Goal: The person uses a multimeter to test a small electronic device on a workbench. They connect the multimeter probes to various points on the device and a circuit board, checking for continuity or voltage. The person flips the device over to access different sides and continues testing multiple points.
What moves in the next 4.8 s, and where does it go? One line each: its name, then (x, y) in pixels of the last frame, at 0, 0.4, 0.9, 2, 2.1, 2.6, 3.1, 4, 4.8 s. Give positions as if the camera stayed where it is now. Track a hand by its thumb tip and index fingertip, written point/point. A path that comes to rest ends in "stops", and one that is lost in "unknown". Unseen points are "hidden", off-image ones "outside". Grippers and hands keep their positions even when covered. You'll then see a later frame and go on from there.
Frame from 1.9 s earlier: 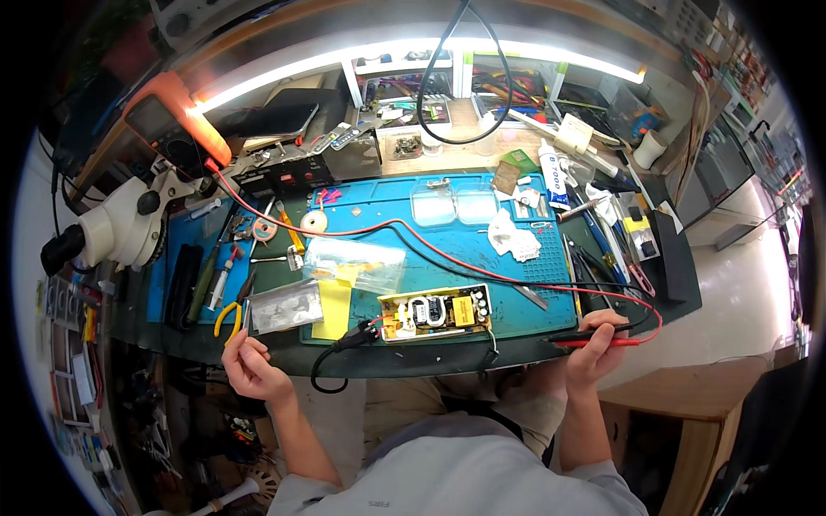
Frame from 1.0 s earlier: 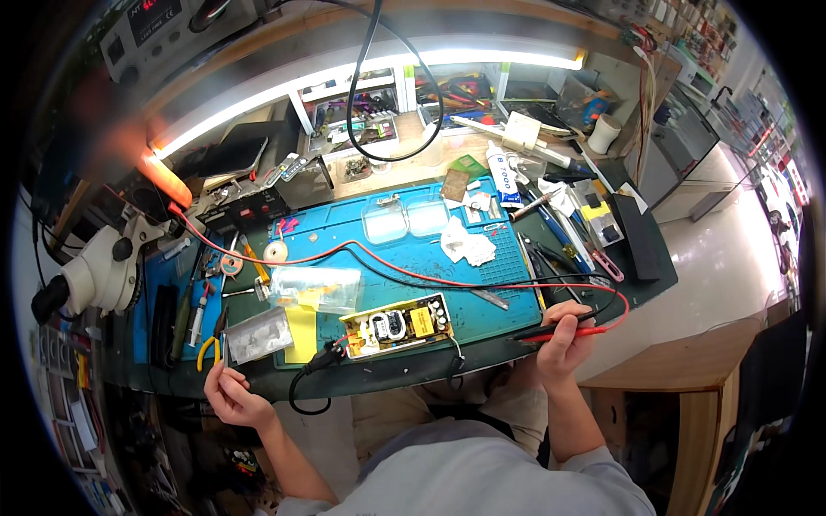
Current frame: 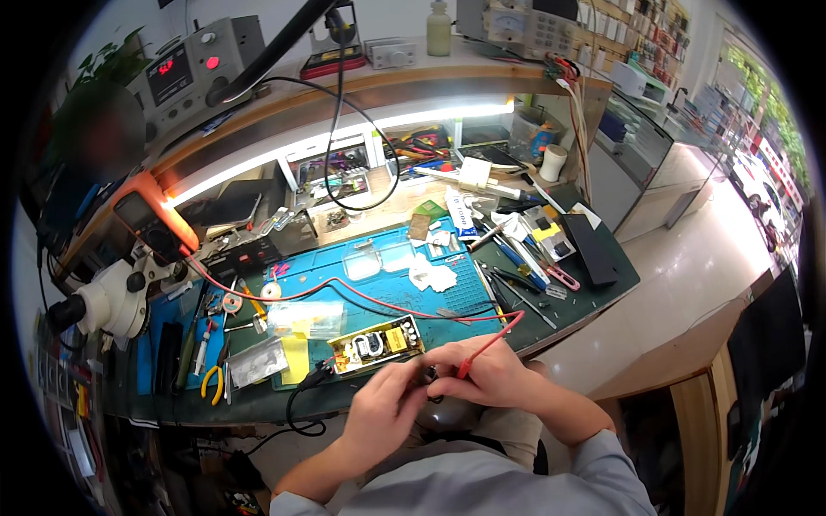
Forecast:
red multimeter probe: (462, 370) (468, 333) (451, 348) (412, 366) (410, 367) (407, 366) (405, 366) (410, 362) (411, 358)
black multimeter probe: (429, 374) (267, 344) (317, 334) (328, 400) (324, 399) (327, 396) (331, 397) (356, 392) (359, 384)
left hand: (421, 388)/(421, 359) (290, 341)/(287, 331) (347, 343)/(347, 333) (356, 380)/(351, 371) (351, 377)/(350, 372) (356, 377)/(353, 369) (356, 376)/(355, 370) (361, 379)/(364, 366) (367, 374)/(365, 363)
right hand: (430, 390)/(435, 370) (451, 343)/(454, 334) (435, 352)/(435, 346) (386, 373)/(394, 359) (384, 373)/(393, 358) (381, 369)/(393, 359) (378, 370)/(384, 354) (386, 363)/(393, 356) (390, 359)/(396, 354)

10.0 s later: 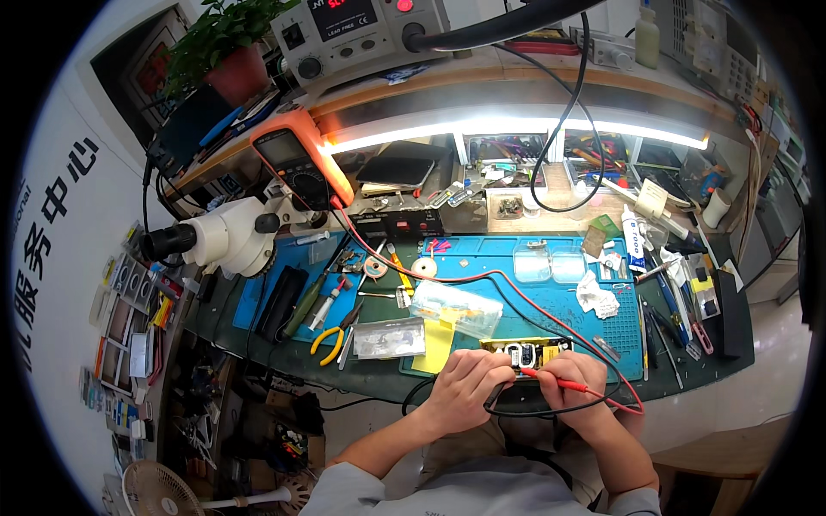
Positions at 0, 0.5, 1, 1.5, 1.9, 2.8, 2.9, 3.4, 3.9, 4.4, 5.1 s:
red multimeter probe: (555, 381) (553, 380) (551, 383) (570, 380) (569, 381) (565, 380) (566, 380) (567, 377) (570, 375) (567, 376) (592, 453)
black multimeter probe: (496, 392) (494, 391) (485, 394) (474, 386) (476, 389) (480, 392) (480, 392) (492, 392) (493, 391) (491, 390) (580, 445)
left hand: (505, 381)/(510, 373) (504, 380)/(510, 373) (502, 380)/(507, 373) (501, 380)/(506, 373) (504, 382)/(510, 374) (506, 384)/(513, 376) (506, 383)/(512, 376) (508, 382)/(516, 373) (509, 381)/(517, 372) (507, 382)/(515, 373) (544, 439)/(559, 418)
right hand: (535, 374)/(546, 373) (534, 374)/(545, 373) (531, 374)/(542, 372) (550, 369)/(558, 371) (547, 369)/(557, 371) (545, 367)/(554, 370) (544, 366)/(554, 369) (553, 363)/(562, 369) (554, 361)/(564, 368) (552, 362)/(560, 372) (568, 455)/(574, 437)

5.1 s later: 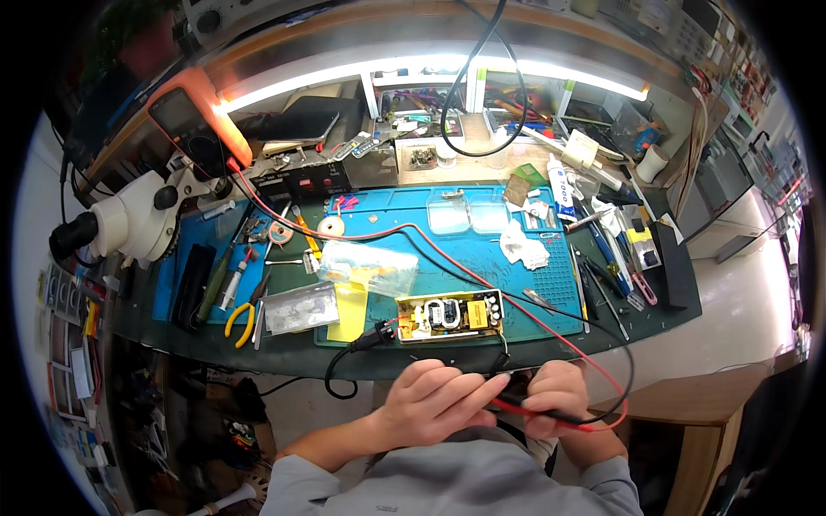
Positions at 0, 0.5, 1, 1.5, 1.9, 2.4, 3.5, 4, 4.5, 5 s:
red multimeter probe: (542, 415) (601, 347) (608, 350) (610, 351) (617, 350) (607, 353) (589, 354) stops
black multimeter probe: (527, 408) (595, 337) (603, 337) (604, 337) (612, 338) (601, 341) (583, 341) stops
clear plastic box with yellow latch: (368, 268) (368, 268) (368, 268) (368, 268) (368, 268) (368, 268) (356, 219) (355, 234) stops
left hand: (485, 404)/(498, 381) (261, 339)/(259, 318) (258, 354)/(246, 332) (267, 359)/(254, 334) (266, 365)/(269, 343) (266, 350)/(275, 330) (352, 253)/(351, 204) (396, 359)/(396, 298) (392, 347)/(401, 296) (389, 344)/(397, 297)
right hand: (515, 420)/(519, 400) (614, 332)/(603, 333) (626, 332)/(616, 332) (621, 331)/(613, 335) (631, 331)/(617, 336) (616, 336)/(606, 335) (589, 336)/(583, 334) (585, 336)/(582, 335) (583, 335)/(578, 335) (580, 332)/(578, 333)

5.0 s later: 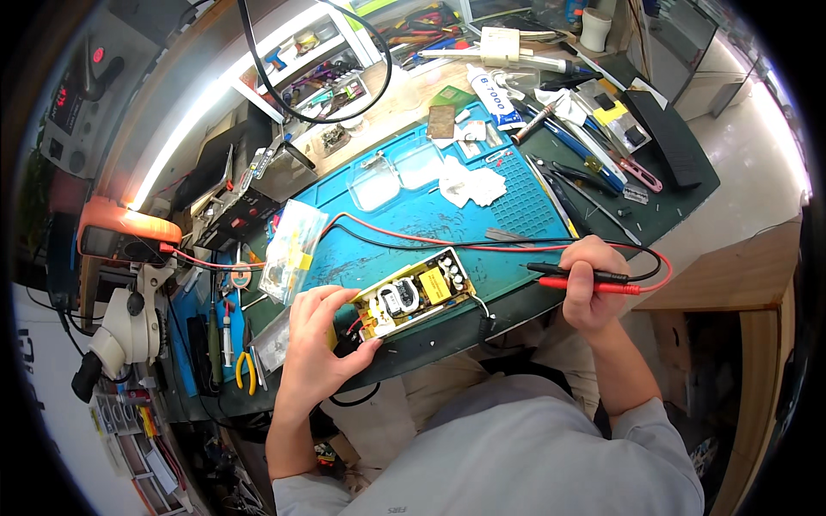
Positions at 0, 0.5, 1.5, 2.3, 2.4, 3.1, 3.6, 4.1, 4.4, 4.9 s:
red multimeter probe: (586, 285) (586, 283) (577, 280) (508, 300) (506, 296) (519, 347) (534, 266) (545, 268) (536, 289) (604, 271)
black multimeter probe: (576, 272) (573, 270) (569, 269) (493, 296) (489, 293) (509, 340) (520, 266) (530, 262) (521, 283) (593, 266)
power supply circuit board with yellow sides: (412, 294) (398, 296) (408, 314) (404, 314) (403, 310) (409, 309) (413, 312) (414, 305) stops
left hand: (368, 344)/(353, 297) (364, 337)/(344, 307) (353, 343)/(344, 347) (356, 339)/(354, 340) (354, 337)/(353, 338) (351, 331)/(351, 332) (361, 344)/(356, 346) (374, 351)/(365, 359) (368, 375)/(349, 385) (344, 374)/(319, 369)
right hand: (570, 262)/(569, 264) (573, 257)/(568, 262) (543, 267)/(531, 260) (486, 301)/(489, 290) (484, 299)/(487, 287) (503, 342)/(515, 333) (504, 273)/(523, 262) (514, 295)/(536, 274) (506, 320)/(530, 292) (589, 243)/(562, 274)

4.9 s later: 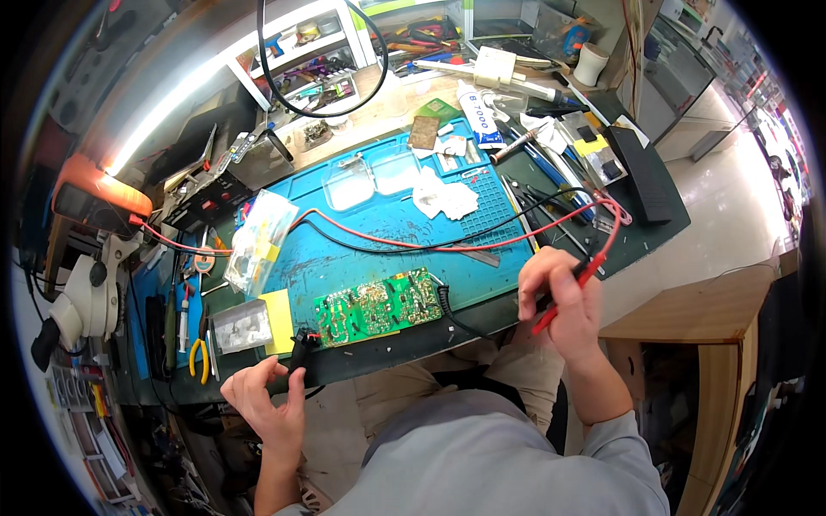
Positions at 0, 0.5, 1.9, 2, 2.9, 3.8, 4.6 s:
red multimeter probe: (568, 294) (583, 290) (586, 300) (585, 299) (596, 304) (590, 304) (573, 293)
black multimeter probe: (558, 288) (567, 291) (563, 299) (563, 300) (562, 304) (559, 302) (551, 289)
left hand: (298, 371)/(275, 364) (221, 369)/(212, 354) (216, 386)/(197, 370) (217, 386)/(197, 369) (219, 391)/(198, 375) (222, 389)/(201, 374) (273, 375)/(257, 359)
right hand: (556, 266)/(526, 293) (605, 257)/(561, 278) (602, 279)/(563, 284) (602, 279)/(563, 284) (609, 292)/(571, 295) (606, 288)/(573, 289) (576, 264)/(548, 273)

